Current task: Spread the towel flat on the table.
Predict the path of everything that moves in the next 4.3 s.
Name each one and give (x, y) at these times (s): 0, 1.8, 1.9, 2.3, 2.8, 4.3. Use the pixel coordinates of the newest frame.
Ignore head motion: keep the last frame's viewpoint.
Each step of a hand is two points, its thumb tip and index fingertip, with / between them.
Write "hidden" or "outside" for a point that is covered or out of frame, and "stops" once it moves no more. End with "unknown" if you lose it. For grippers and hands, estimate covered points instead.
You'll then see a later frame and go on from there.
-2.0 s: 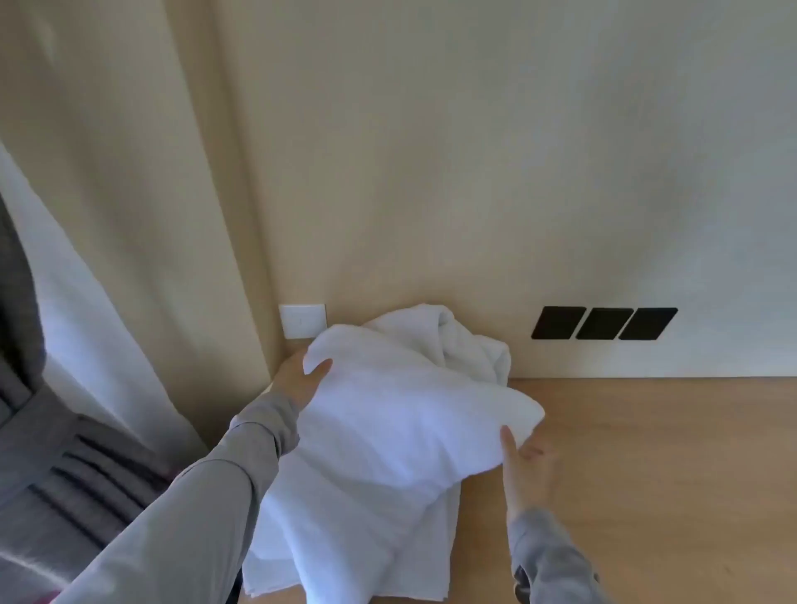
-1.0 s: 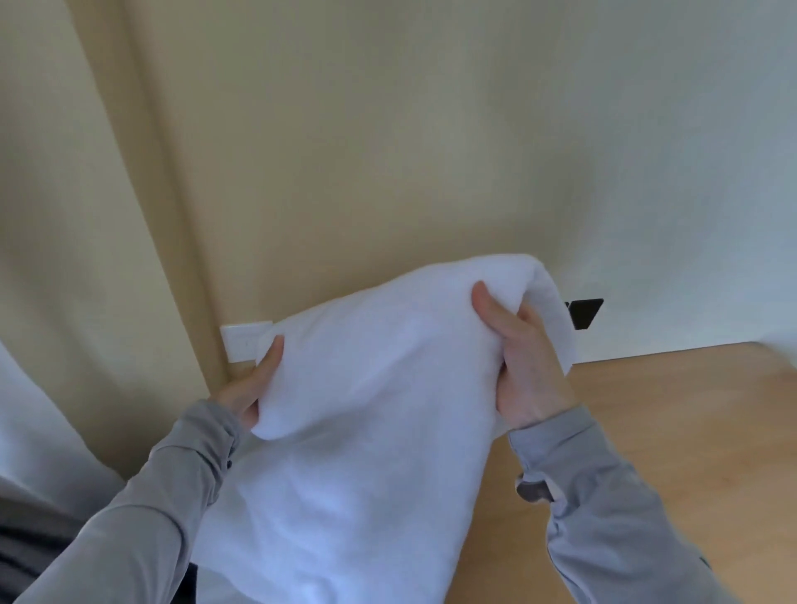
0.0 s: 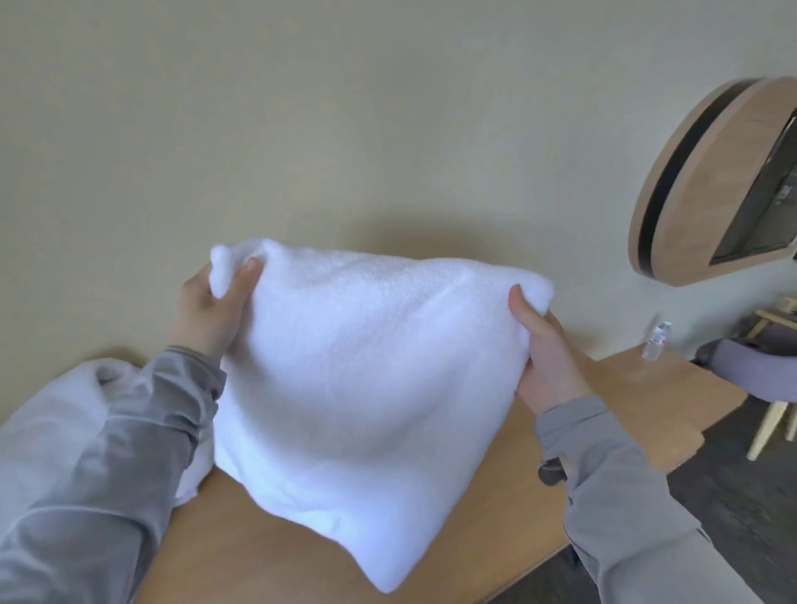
white towel: (367, 392) (433, 444) (438, 435) (458, 440) (455, 446) (398, 455)
left hand: (253, 259)/(254, 283) (385, 420)/(372, 442) (373, 412)/(352, 437) (356, 436)/(327, 466) (350, 514)/(314, 533) (297, 445)/(294, 446)

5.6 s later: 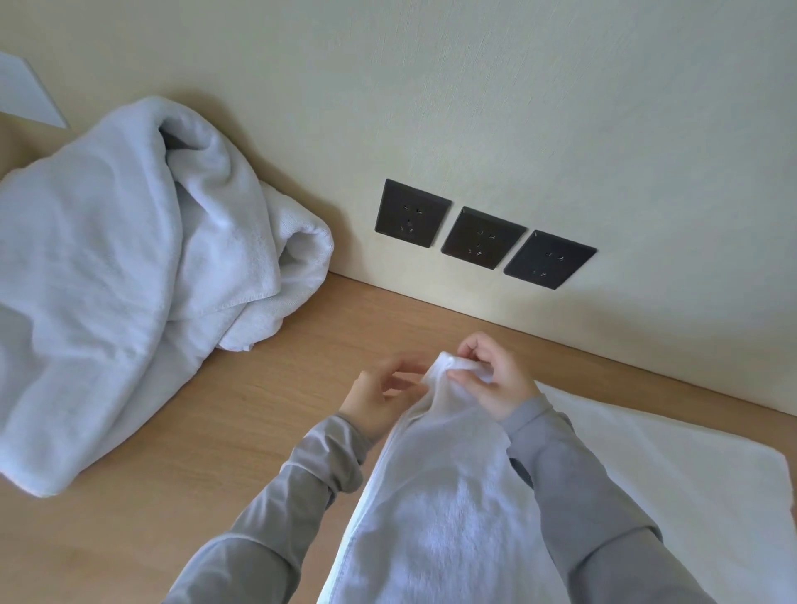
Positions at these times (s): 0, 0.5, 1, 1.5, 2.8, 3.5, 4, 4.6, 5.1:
white towel: (523, 529) (527, 528) (530, 496) (554, 459) hidden outside (685, 550) (549, 508) (549, 508)
left hand: (424, 386)/(433, 366) (437, 420)/(433, 396) (425, 427)/(417, 415) (372, 462)/(364, 447) unknown
right hand: (449, 370)/(460, 364) (456, 369)/(468, 360) (475, 331)/(466, 314) (650, 248)/(666, 224) unknown

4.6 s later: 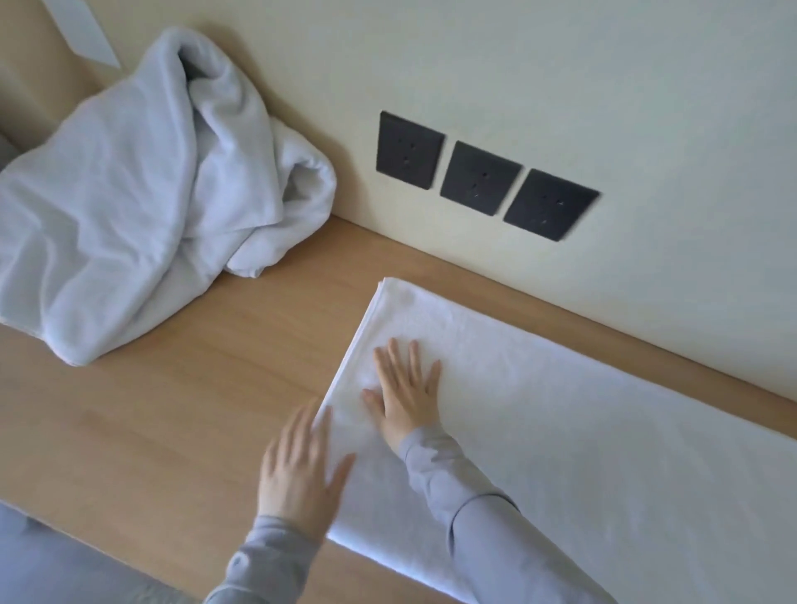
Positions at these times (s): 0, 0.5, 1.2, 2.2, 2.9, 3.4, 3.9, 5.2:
white towel: (585, 473) (585, 473) (585, 473) (585, 473) (585, 473) (585, 473) (490, 449) (548, 476)
left hand: (351, 437)/(326, 428) (339, 455)/(319, 417) (378, 425)/(356, 382) (492, 454)/(462, 412) (491, 459)/(466, 409) (662, 538)/(610, 476) (672, 557)/(641, 495) (677, 556)/(640, 495)
right hand: (368, 388)/(379, 347) (371, 314)/(375, 282) (485, 328)/(506, 307) (516, 492)/(513, 451) (559, 579)/(556, 525) outside outside/(749, 554) outside

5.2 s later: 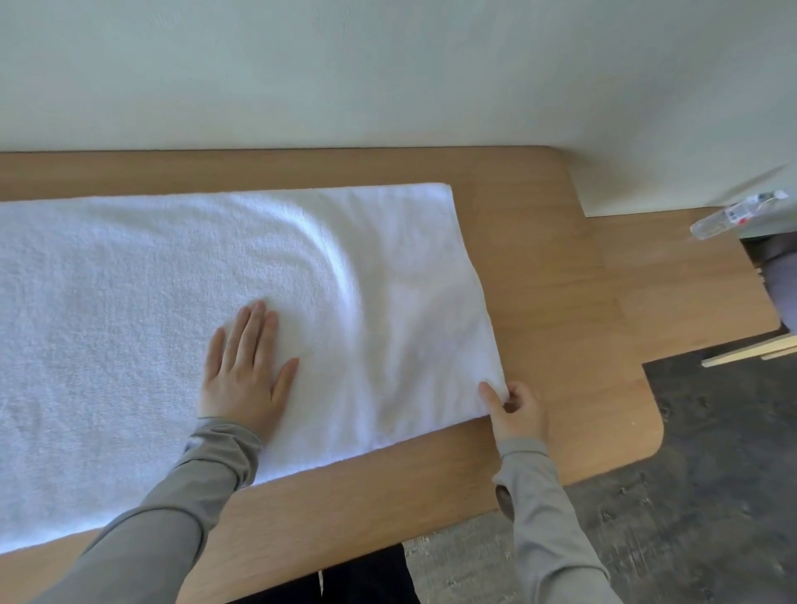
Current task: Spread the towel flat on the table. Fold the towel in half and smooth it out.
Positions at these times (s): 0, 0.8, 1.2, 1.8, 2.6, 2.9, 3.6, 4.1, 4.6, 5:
white towel: (187, 349) (176, 349) (176, 349) (176, 349) (176, 349) (176, 349) (176, 349) (227, 336) (235, 340) (234, 347)
left hand: (292, 353)/(266, 315) (283, 356)/(266, 314) (287, 354)/(266, 315) (285, 355)/(263, 314) (286, 356)/(264, 314) (287, 354)/(267, 313) (300, 377)/(258, 363) (408, 399)/(399, 418) (463, 392)/(454, 406) (458, 388)/(441, 414)
right hand: (481, 386)/(493, 398) (399, 336)/(396, 297) (300, 345)/(289, 309) (299, 287)/(289, 247) (385, 339)/(389, 295) (458, 344)/(471, 307) (461, 238)/(467, 203) (435, 198)/(437, 184) (424, 203)/(424, 180) (419, 178)/(416, 157)

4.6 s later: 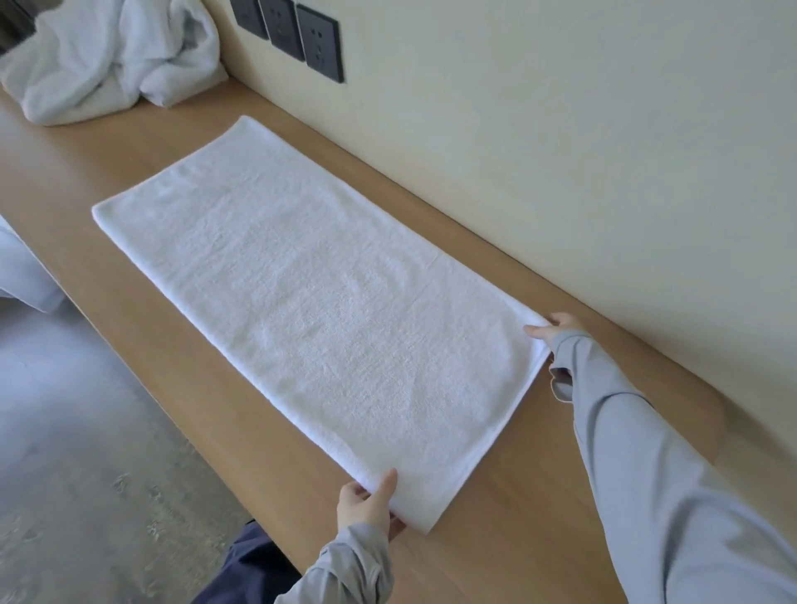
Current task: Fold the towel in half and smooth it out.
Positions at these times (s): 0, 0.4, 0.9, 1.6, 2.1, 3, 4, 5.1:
white towel: (324, 299) (314, 298) (244, 236) (185, 204) (221, 207) (195, 178) (188, 169) (212, 200)
left hand: (396, 474)/(384, 483) (383, 450)/(360, 461) (150, 263)/(178, 299) (58, 188)/(74, 210) (106, 207)/(109, 221) (117, 170)/(101, 190) (101, 161)/(107, 177) (156, 205)/(167, 181)
right hand: (523, 327)/(545, 316) (528, 302)/(542, 288) (402, 112)/(409, 110) (235, 46)/(248, 46) (251, 121)/(260, 119) (216, 132)/(227, 127) (211, 97)/(237, 101) (236, 180)/(258, 165)

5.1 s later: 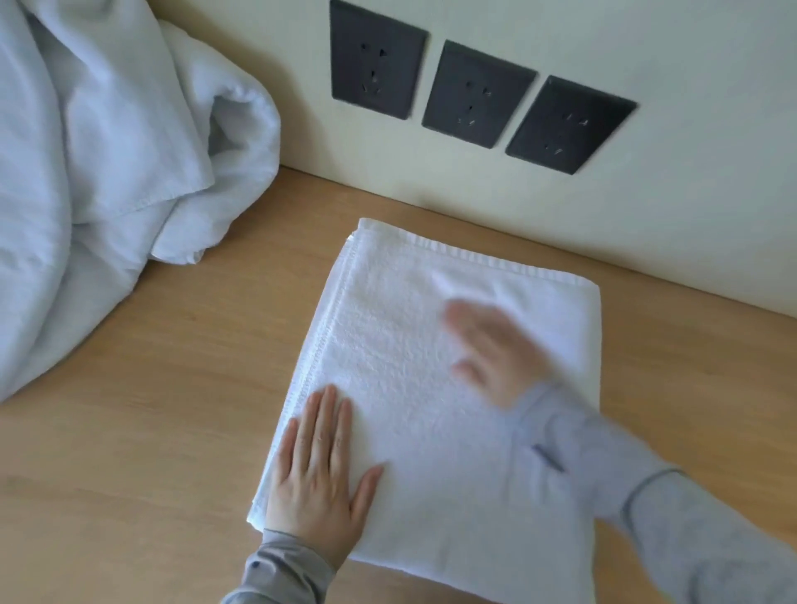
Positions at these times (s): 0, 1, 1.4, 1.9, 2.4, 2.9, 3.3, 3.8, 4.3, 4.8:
white towel: (442, 411) (442, 411) (438, 412) (468, 428) (503, 436) (495, 440) (495, 440) (502, 436) (510, 402) (491, 388)
left hand: (374, 460)/(337, 404) (497, 505)/(429, 448) (393, 512)/(342, 534) (360, 479)/(352, 507) (414, 361)/(371, 310) (410, 484)/(396, 410) outside/(404, 509) outside/(424, 507) (453, 320)/(440, 294) (419, 285)/(368, 277)
right hand: (456, 360)/(450, 315) (551, 350)/(543, 303) (499, 276)/(500, 254) (525, 299)/(551, 299) (628, 467)/(635, 467) (582, 545)/(592, 497) outside/(555, 529) outside/(577, 524) (643, 391)/(655, 385) (608, 342)/(606, 325)

